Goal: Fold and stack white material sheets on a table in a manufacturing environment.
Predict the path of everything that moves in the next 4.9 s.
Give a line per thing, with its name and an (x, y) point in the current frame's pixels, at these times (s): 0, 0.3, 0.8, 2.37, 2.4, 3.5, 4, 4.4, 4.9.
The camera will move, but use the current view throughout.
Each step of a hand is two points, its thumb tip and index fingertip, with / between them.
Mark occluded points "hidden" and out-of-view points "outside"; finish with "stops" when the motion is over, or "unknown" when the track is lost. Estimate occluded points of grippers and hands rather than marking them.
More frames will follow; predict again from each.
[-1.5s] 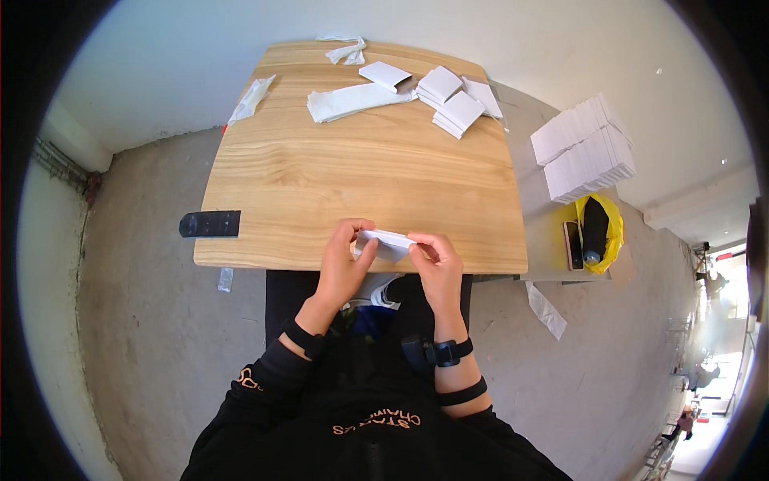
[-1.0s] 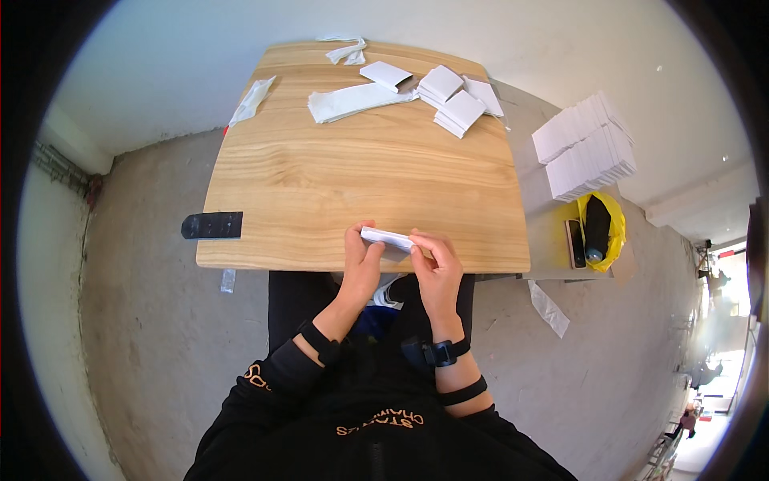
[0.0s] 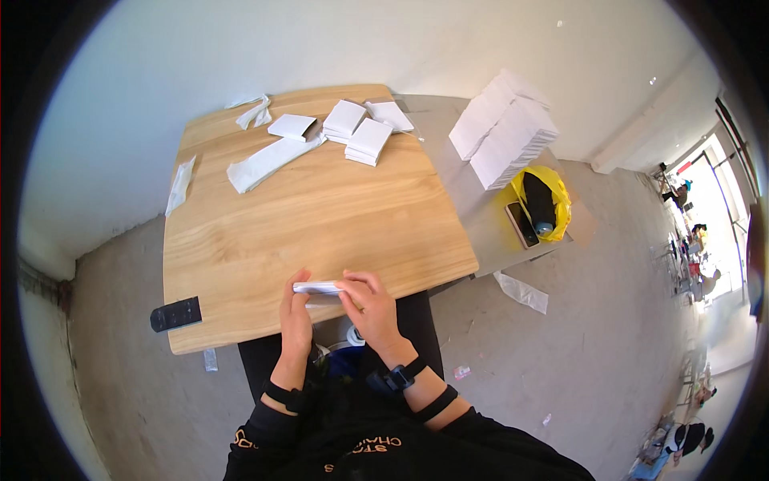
white folded paper packet: (317, 289) (300, 291) (304, 294) (317, 285) (316, 286) (325, 289) (324, 290) (316, 293) (311, 292)
left hand: (301, 294)/(303, 273) (287, 289)/(290, 273) (281, 289)/(288, 273) (313, 280)/(312, 278) (313, 280)/(312, 278) (316, 287)/(314, 283) (299, 285)/(313, 281) (292, 291)/(311, 286) (290, 288)/(307, 282)
right hand: (343, 294)/(339, 282) (322, 298)/(316, 285) (320, 299)/(314, 289) (340, 293)/(334, 287) (340, 292)/(336, 286) (347, 280)/(341, 275) (342, 277)/(337, 280) (337, 280)/(331, 290) (320, 297)/(322, 275)

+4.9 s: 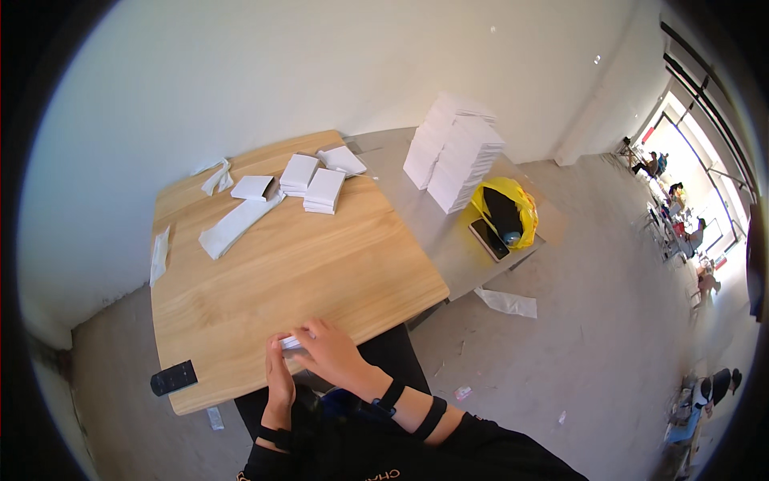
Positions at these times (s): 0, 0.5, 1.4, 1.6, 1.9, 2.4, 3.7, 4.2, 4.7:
white folded paper packet: (292, 344) (383, 303) (477, 126) (480, 126) (479, 126) (484, 128) (465, 125) stops
left hand: (273, 343)/(288, 336) (313, 388)/(288, 342) (302, 391)/(289, 345) unknown
right hand: (300, 348)/(299, 328) (407, 302)/(406, 301) (495, 135)/(495, 140) (497, 137)/(497, 141) (496, 140)/(497, 145) (483, 146)/(512, 140) (485, 147)/(487, 121) (480, 161)/(485, 122) (481, 161)/(486, 123)

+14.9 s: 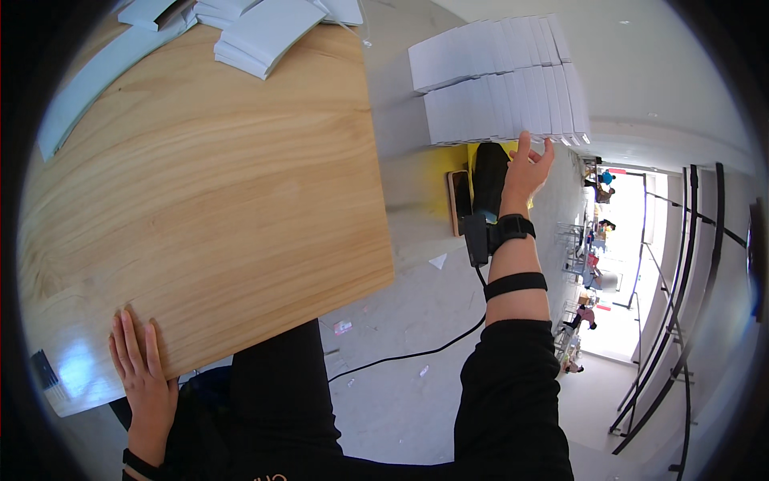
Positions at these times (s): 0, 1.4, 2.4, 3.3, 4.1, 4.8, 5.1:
right hand: (522, 134)/(545, 140) (302, 261)/(298, 253) (292, 366)/(289, 348) (286, 353)/(282, 338) (280, 347)/(274, 344) stops

